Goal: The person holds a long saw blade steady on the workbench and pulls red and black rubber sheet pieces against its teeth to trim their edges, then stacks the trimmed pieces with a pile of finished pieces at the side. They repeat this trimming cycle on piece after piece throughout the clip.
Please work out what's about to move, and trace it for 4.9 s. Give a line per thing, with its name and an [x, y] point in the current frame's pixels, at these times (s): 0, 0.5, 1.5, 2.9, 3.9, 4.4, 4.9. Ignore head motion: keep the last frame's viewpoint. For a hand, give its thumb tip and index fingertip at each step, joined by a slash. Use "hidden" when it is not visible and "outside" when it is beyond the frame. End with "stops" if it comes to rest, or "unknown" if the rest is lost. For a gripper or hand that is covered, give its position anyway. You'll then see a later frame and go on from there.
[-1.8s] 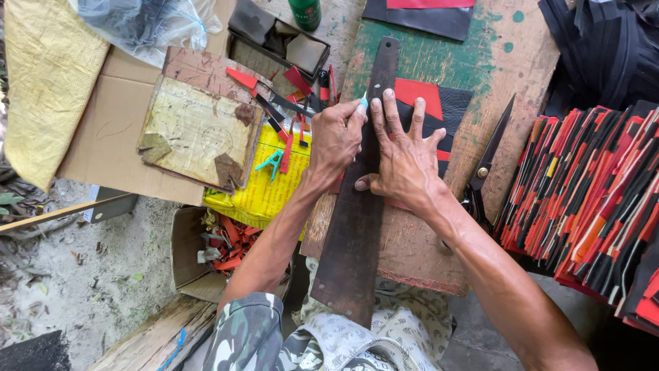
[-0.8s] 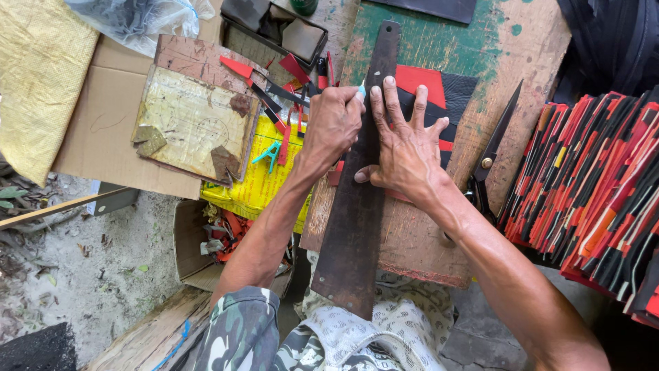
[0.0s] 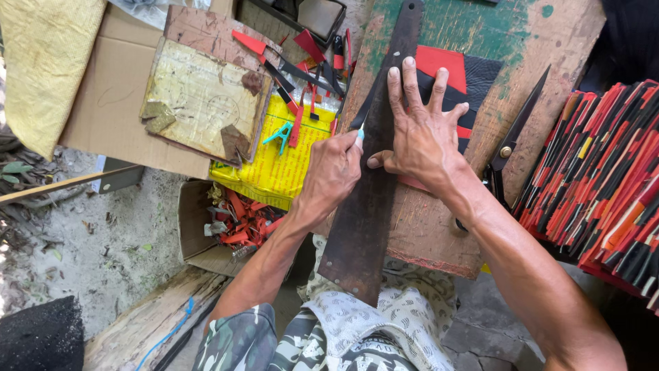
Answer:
light blue utility knife: [359, 137] [349, 169] [346, 158] [345, 183] [342, 192] [340, 196] [354, 153]
left hand: [359, 139]/[357, 146] [349, 171]/[350, 171] [342, 165]/[345, 153] [343, 191]/[344, 187] [341, 199]/[342, 187] [338, 201]/[341, 193] [352, 159]/[354, 149]

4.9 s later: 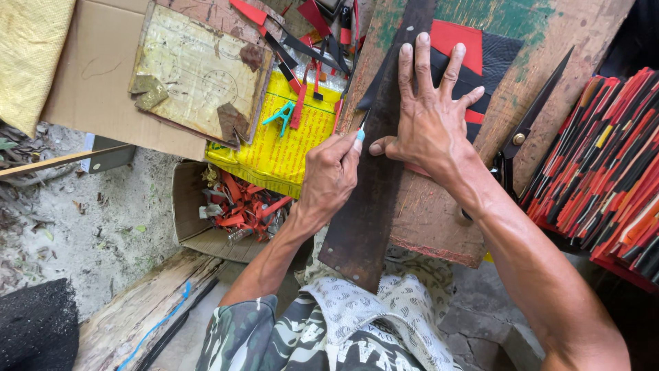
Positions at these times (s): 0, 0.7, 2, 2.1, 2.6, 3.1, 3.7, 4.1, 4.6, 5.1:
light blue utility knife: [360, 136] [351, 165] [359, 135] [361, 132] [361, 136] [352, 164] [345, 177] [370, 112] [390, 52] [391, 49]
left hand: [359, 142]/[361, 131] [350, 172]/[351, 169] [357, 142]/[358, 131] [360, 139]/[361, 130] [361, 142]/[360, 143] [349, 174]/[350, 171] [343, 187]/[344, 184] [367, 120]/[370, 105] [390, 55]/[390, 71] [392, 49]/[387, 73]

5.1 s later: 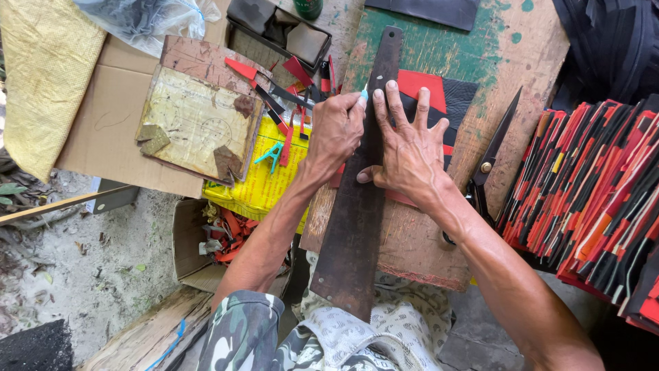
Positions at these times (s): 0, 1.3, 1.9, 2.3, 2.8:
light blue utility knife: [364, 96] [332, 207] [334, 137] [327, 131] [362, 104]
left hand: [363, 96]/[362, 115] [331, 212]/[330, 215] [344, 136]/[335, 145] [341, 131]/[336, 134] [362, 106]/[369, 116]

